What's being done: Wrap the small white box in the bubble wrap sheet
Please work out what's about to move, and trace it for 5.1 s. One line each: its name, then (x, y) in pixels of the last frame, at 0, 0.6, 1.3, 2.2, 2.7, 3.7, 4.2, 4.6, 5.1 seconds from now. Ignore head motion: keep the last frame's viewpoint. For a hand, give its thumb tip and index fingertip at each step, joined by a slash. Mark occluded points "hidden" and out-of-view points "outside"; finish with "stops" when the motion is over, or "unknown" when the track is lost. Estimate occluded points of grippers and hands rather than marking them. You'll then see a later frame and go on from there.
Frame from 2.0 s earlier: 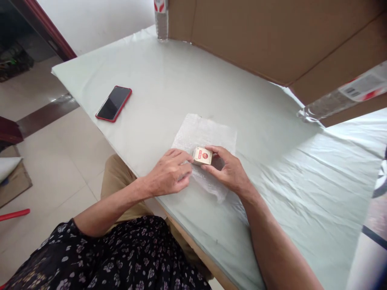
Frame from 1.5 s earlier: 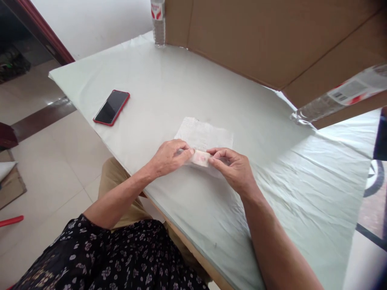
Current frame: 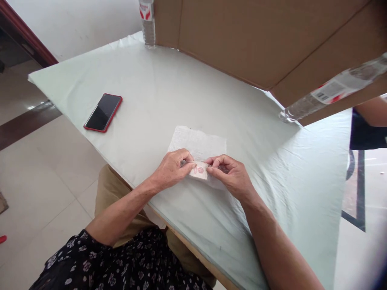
small white box with red logo: (199, 170) (194, 172) (186, 166) (194, 171) (201, 172) (203, 174) (199, 177) (203, 176) (201, 171)
bubble wrap sheet: (198, 151) (198, 155) (195, 151) (208, 156) (212, 162) (204, 156) (202, 155) (203, 154) (201, 157)
left hand: (194, 164)/(192, 167) (192, 164)/(189, 164) (172, 161)/(165, 151) (189, 166)/(191, 165) (193, 174)/(199, 171) (194, 174)/(201, 166) (195, 173)/(197, 162) (200, 171)/(198, 168) (199, 172)/(207, 150)
right hand: (205, 167)/(212, 170) (202, 182)/(194, 173) (192, 172)/(192, 169) (198, 179)/(195, 173) (225, 178)/(227, 167) (207, 166)/(215, 147) (206, 175)/(205, 150) (211, 170)/(208, 149) (210, 157)/(206, 140)

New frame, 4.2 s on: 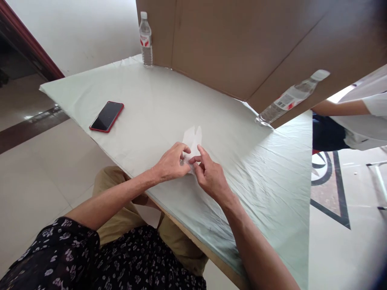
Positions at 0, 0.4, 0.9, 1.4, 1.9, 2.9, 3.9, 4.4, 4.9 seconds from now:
bubble wrap sheet: (192, 148) (194, 148) (193, 152) (193, 153) (192, 152) (191, 169) (189, 157) stops
left hand: (188, 164)/(189, 155) (191, 163)/(190, 160) (191, 164)/(197, 146) (190, 165)/(196, 159) (191, 163)/(195, 162) (190, 164)/(190, 157) (185, 153)/(181, 156) (185, 156)/(182, 147) (183, 161)/(185, 153)
right hand: (197, 165)/(195, 145) (200, 161)/(197, 145) (200, 152)/(196, 138) (198, 141)/(204, 134) (192, 139)/(195, 139) (194, 168)/(190, 167) (191, 157)/(194, 139) (194, 151)/(200, 139) (187, 161)/(190, 146)

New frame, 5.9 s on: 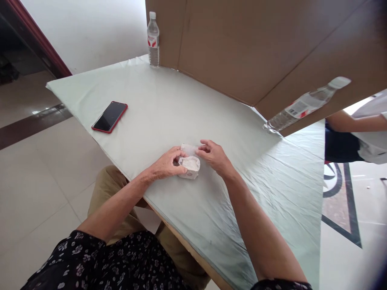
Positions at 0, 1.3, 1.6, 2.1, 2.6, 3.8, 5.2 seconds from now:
left hand: (186, 170)/(189, 161) (190, 166)/(189, 141) (189, 162)/(187, 142) (188, 156)/(188, 144) (188, 156)/(188, 145) (179, 151)/(180, 139) (170, 145)/(172, 138)
right hand: (196, 150)/(197, 142) (195, 149)/(192, 149) (194, 155)/(193, 156) (187, 170)/(185, 162) (189, 170)/(194, 149) (188, 166)/(189, 157) (187, 168)/(190, 155)

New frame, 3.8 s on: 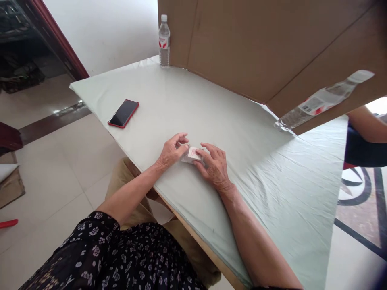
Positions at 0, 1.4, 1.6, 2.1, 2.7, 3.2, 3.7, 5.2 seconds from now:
small white box with red logo: (194, 154) (195, 154) (196, 152) (201, 151) (201, 152) (207, 159) (205, 163) (209, 159)
bubble wrap sheet: (192, 155) (193, 155) (194, 153) (197, 150) (200, 152) (209, 155) (207, 157) (210, 147)
left hand: (186, 145)/(188, 135) (177, 139)/(180, 134) (185, 137)/(187, 135) (196, 140)/(198, 134) (197, 150)/(202, 140) (199, 163)/(217, 140) (198, 163)/(210, 140) (206, 153)/(201, 148)
right hand: (195, 160)/(195, 151) (194, 161)/(197, 149) (195, 161)/(202, 141) (199, 157)/(206, 140) (205, 154)/(204, 151) (233, 142)/(228, 144) (213, 151)/(213, 149) (220, 146)/(220, 150)

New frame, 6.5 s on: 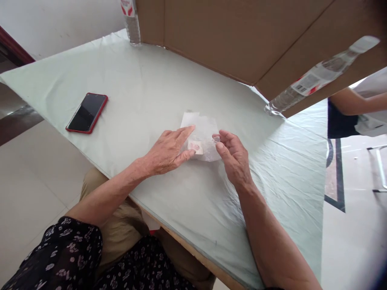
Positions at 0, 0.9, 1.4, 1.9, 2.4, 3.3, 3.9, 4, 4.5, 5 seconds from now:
small white box with red logo: (195, 148) (210, 143) (235, 146) (235, 146) (239, 144) (188, 152) (185, 153) (184, 155) (189, 153) (188, 157)
bubble wrap sheet: (200, 138) (191, 151) (191, 150) (184, 147) (187, 149) (186, 151) (185, 145) (187, 143) stops
left hand: (194, 151)/(197, 129) (179, 172)/(178, 154) (181, 164)/(179, 146) (173, 170)/(179, 141) (177, 166)/(180, 138) (178, 170)/(183, 141) (182, 158)/(185, 147) (185, 170)/(188, 152) (188, 148)/(187, 151) (187, 150)/(184, 154)
right hand: (216, 143)/(218, 132) (209, 149)/(211, 134) (216, 147)/(220, 133) (189, 172)/(193, 145) (230, 145)/(244, 128) (191, 158)/(192, 140) (197, 167)/(191, 170) (200, 160)/(194, 162) (199, 145)/(198, 148) (196, 148)/(195, 151)

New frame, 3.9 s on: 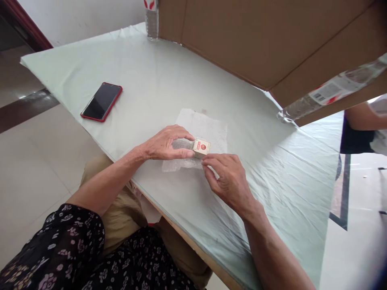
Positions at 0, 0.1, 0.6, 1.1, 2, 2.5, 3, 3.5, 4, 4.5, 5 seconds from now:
small white box with red logo: (200, 148) (199, 149) (203, 149) (201, 153) (192, 151) (192, 152) (201, 154) (203, 155) (206, 159) (199, 157) (199, 157)
bubble wrap sheet: (197, 142) (199, 140) (202, 137) (200, 138) (196, 137) (198, 136) (208, 137) (210, 145) (207, 143) (198, 139) (199, 137)
left hand: (193, 154)/(196, 144) (195, 166)/(199, 149) (199, 145)/(197, 148) (198, 147)/(194, 150) (175, 139)/(170, 131) (181, 142)/(182, 137) (190, 146)/(195, 139) (195, 154)/(201, 154) (199, 158)/(202, 157) (200, 157)/(204, 150) (201, 157)/(201, 155)
right hand: (206, 165)/(200, 167) (210, 158)/(204, 159) (210, 144)/(208, 146) (206, 147)/(204, 149) (193, 156)/(190, 149) (193, 155)/(190, 150) (195, 158)/(195, 156) (226, 157)/(231, 150) (212, 152)/(222, 136) (205, 152)/(211, 135) (214, 158)/(208, 134)

